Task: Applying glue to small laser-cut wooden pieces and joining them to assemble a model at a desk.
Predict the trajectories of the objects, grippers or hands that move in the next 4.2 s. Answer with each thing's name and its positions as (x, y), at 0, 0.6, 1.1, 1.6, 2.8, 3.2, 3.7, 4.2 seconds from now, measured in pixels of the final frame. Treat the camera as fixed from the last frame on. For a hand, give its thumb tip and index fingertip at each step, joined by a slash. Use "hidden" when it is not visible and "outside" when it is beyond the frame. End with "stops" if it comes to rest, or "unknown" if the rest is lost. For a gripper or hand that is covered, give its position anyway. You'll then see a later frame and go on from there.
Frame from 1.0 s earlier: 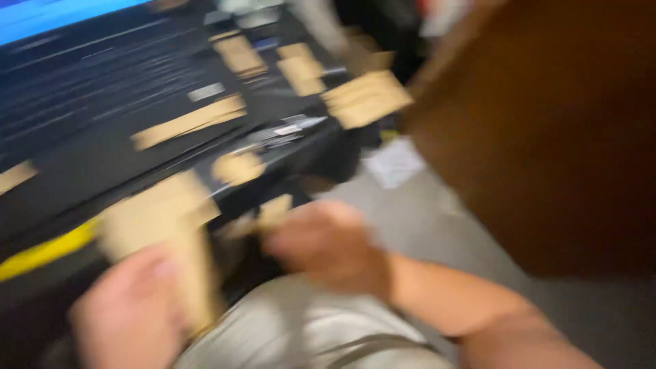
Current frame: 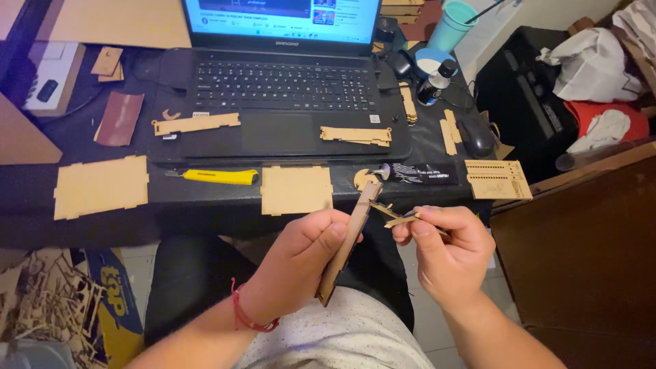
long notched wooden strip: (348, 242) (347, 244) (348, 250) (341, 242) (340, 237) (340, 238) (320, 258) (336, 234)
cross-shaped wooden scrap applicator: (404, 218) (404, 221) (436, 205) (421, 218) (400, 221) (437, 191) (436, 201) (434, 226)
left hand: (343, 220)/(360, 245) (340, 224)/(350, 250) (341, 235)/(346, 259) (333, 233)/(338, 251) (333, 235)/(316, 261) (333, 236)/(317, 264) (324, 238)/(339, 263) (328, 217)/(347, 239)
right hand: (417, 225)/(419, 218) (412, 226)/(415, 220) (450, 215)/(456, 210) (435, 213)/(434, 211) (414, 222)/(416, 215) (463, 190)/(463, 190) (444, 225)/(452, 212) (439, 252)/(447, 239)

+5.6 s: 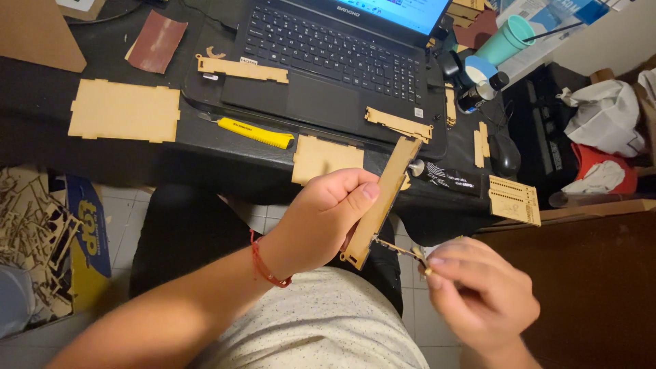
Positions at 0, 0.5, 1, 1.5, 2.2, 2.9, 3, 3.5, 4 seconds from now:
long notched wooden strip: (381, 202) (379, 203) (379, 202) (384, 203) (391, 195) (374, 183) (372, 180) (373, 181) (370, 174)
cross-shaped wooden scrap applicator: (418, 257) (414, 258) (426, 257) (407, 252) (410, 244) (397, 262) (400, 262) (394, 252) (390, 247)
left hand: (373, 187)/(382, 204) (370, 188)/(382, 203) (369, 186)/(381, 205) (371, 194)/(357, 217) (379, 190)/(368, 209) (366, 175)/(348, 201) (364, 174)/(342, 198) (366, 175)/(353, 197) (363, 169)/(359, 188)
right hand: (429, 269)/(432, 264) (422, 265)/(424, 256) (441, 263)/(443, 254) (421, 249)/(418, 246) (422, 239)/(420, 238) (404, 250)/(402, 255) (410, 251)/(406, 252) (405, 244)/(403, 245) (399, 244)/(397, 244)

